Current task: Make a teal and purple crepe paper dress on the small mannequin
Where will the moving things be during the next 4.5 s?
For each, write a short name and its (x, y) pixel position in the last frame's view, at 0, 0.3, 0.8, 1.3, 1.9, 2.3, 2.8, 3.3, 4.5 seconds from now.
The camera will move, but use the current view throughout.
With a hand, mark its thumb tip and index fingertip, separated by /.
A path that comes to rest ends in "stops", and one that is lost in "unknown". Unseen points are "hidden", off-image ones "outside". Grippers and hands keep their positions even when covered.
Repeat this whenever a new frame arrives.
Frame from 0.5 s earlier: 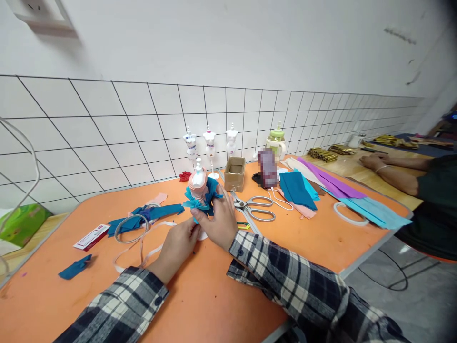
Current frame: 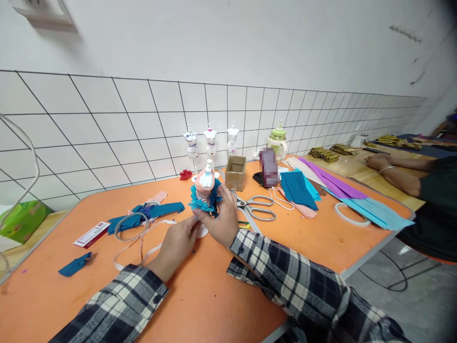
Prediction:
small mannequin with pink and teal paper dress: (206, 195) (210, 197) (199, 195) (200, 192) (201, 191) (188, 191) (189, 182) stops
left hand: (197, 224)/(200, 226) (194, 228)/(198, 229) (196, 223)/(198, 227) (199, 222)/(200, 226) (201, 221)/(200, 226) (197, 217)/(196, 217) (198, 210)/(198, 208) (195, 207)/(190, 198) unknown

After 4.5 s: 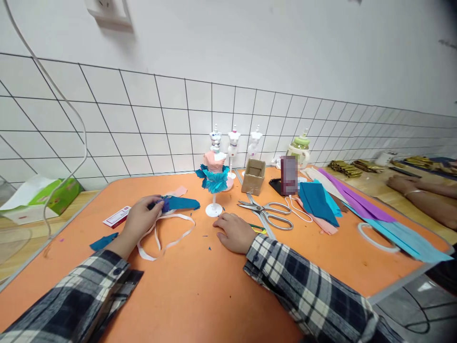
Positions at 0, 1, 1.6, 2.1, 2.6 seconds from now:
dark teal crepe paper sheet: (317, 202) (317, 202) (317, 202) (325, 189) (334, 173)
right hand: (218, 234)/(213, 227) (264, 192)/(258, 193) (335, 197)/(343, 193) unknown

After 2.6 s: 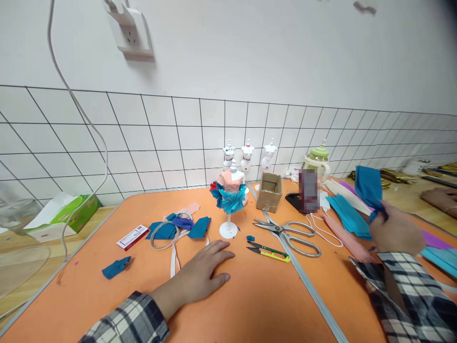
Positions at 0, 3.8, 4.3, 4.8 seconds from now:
purple crepe paper sheet: (427, 237) hidden hidden (188, 285)
dark teal crepe paper sheet: (370, 191) (385, 245) stops
left hand: (226, 278)/(234, 257) (229, 280)/(235, 257) (220, 283)/(236, 248) (189, 301)/(205, 254)

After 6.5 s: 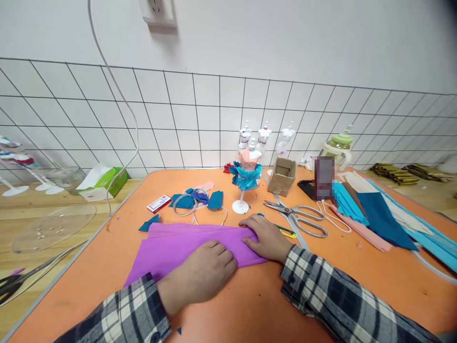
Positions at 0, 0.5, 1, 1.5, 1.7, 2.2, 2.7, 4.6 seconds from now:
purple crepe paper sheet: (187, 250) (188, 247) (174, 244) (171, 243) (173, 239) (180, 229) (180, 236) (207, 256)
yellow and black thread snips: (286, 232) (286, 232) (271, 220) (265, 242) (250, 240) (260, 222) (278, 210) (278, 210)
thin roll of tape: (185, 205) (185, 205) (185, 205) (185, 205) (185, 205) (185, 205) (185, 205) (190, 194)
white tape backing strip: (195, 218) hidden hidden hidden hidden hidden hidden (204, 210)
left hand: (233, 272)/(230, 269) (244, 258)/(245, 224) (218, 228)/(214, 216) (220, 248)/(218, 245) (219, 235)/(222, 239) (206, 217)/(198, 210) (212, 240)/(218, 242) (186, 197)/(184, 192)
right hand: (244, 238)/(240, 224) (248, 229)/(249, 231) (265, 219)/(276, 217) (252, 234)/(254, 236) (242, 234)/(246, 242) (255, 228)/(262, 223) (249, 245)/(239, 225) (234, 308)/(227, 270)

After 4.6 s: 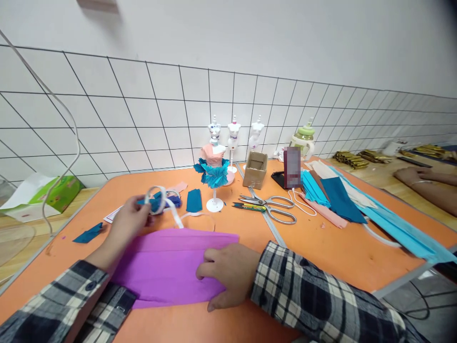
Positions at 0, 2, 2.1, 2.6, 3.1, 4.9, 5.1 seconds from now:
purple crepe paper sheet: (175, 267) (182, 255) (180, 257) (158, 253) (156, 250) (143, 257) (141, 256)
thin roll of tape: (155, 200) (134, 203) stops
white tape backing strip: (176, 215) (147, 223) stops
right hand: (206, 317)/(199, 277) (225, 243)/(216, 233) (222, 239)/(217, 225) (225, 236)/(222, 225) (222, 232)/(217, 219) unknown

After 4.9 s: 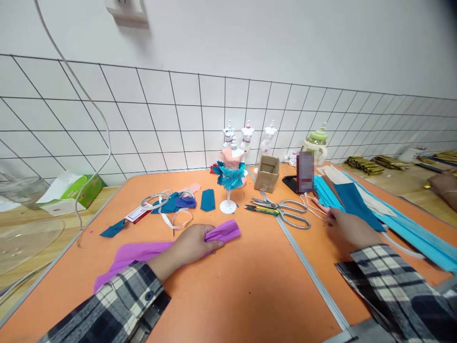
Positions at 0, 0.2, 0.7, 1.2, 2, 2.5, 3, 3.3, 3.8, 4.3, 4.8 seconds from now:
purple crepe paper sheet: (164, 252) (162, 251) (162, 249) (163, 249) (173, 249) (170, 250) (166, 244) (167, 245) (169, 245) (163, 246) (161, 248)
yellow and black thread snips: (262, 210) (262, 210) (262, 210) (255, 209) (261, 209) (256, 216) outside outside (276, 162) (280, 163) (279, 177)
tiny teal paper scrap: hidden hidden hidden hidden hidden (251, 218) outside (236, 247) (272, 163) hidden hidden
left hand: (223, 242)/(216, 245) (222, 243)/(214, 245) (222, 243)/(214, 246) (222, 242)/(216, 246) (215, 228)/(206, 232) (211, 223)/(205, 226) (205, 217)/(201, 216) (205, 217)/(199, 218) (212, 223)/(207, 226) stops

